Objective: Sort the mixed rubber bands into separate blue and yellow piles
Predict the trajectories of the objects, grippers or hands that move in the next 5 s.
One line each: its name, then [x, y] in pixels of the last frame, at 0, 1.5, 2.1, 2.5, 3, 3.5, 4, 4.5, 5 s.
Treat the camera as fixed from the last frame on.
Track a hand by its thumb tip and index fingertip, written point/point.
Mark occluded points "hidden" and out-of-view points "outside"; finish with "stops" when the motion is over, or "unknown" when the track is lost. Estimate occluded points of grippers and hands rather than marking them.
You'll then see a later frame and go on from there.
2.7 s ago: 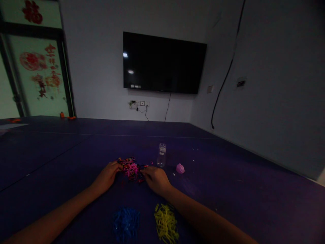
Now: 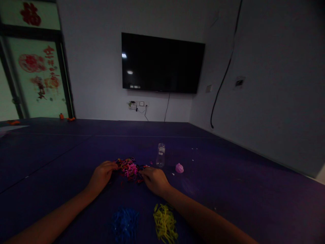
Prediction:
left hand: [112, 169]/[120, 170] [122, 165]/[123, 166] [122, 167]/[124, 170] [122, 168]/[124, 171] [121, 169]/[124, 170] [121, 166]/[122, 169] [120, 166]/[121, 168] [122, 167]/[124, 170] [122, 169]/[125, 172]

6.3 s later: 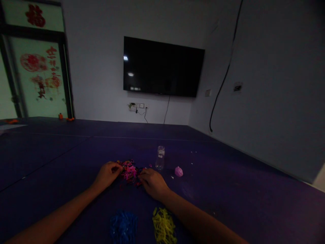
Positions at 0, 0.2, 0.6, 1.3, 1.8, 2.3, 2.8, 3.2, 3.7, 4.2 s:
single yellow rubber band: hidden hidden hidden hidden hidden [127, 170] [131, 175] [132, 174] [122, 192] hidden
left hand: [121, 168]/[121, 170] [121, 171]/[122, 174] [122, 173]/[124, 176] [123, 171]/[125, 174] [121, 167]/[123, 169] [125, 171]/[128, 171] [127, 177]/[132, 178] [128, 177]/[132, 178] [128, 178]/[134, 175] [129, 198]/[120, 193]
right hand: [141, 179]/[137, 181] [141, 179]/[137, 180] [141, 180]/[137, 181] [141, 180]/[137, 182] [141, 179]/[137, 181] [139, 182]/[132, 177] [137, 186]/[129, 180] [138, 186]/[130, 180] [137, 186]/[130, 182] [140, 184]/[135, 184]

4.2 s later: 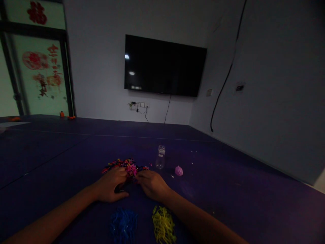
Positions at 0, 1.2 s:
left hand: [129, 196]/[121, 191] [134, 178]/[135, 179]

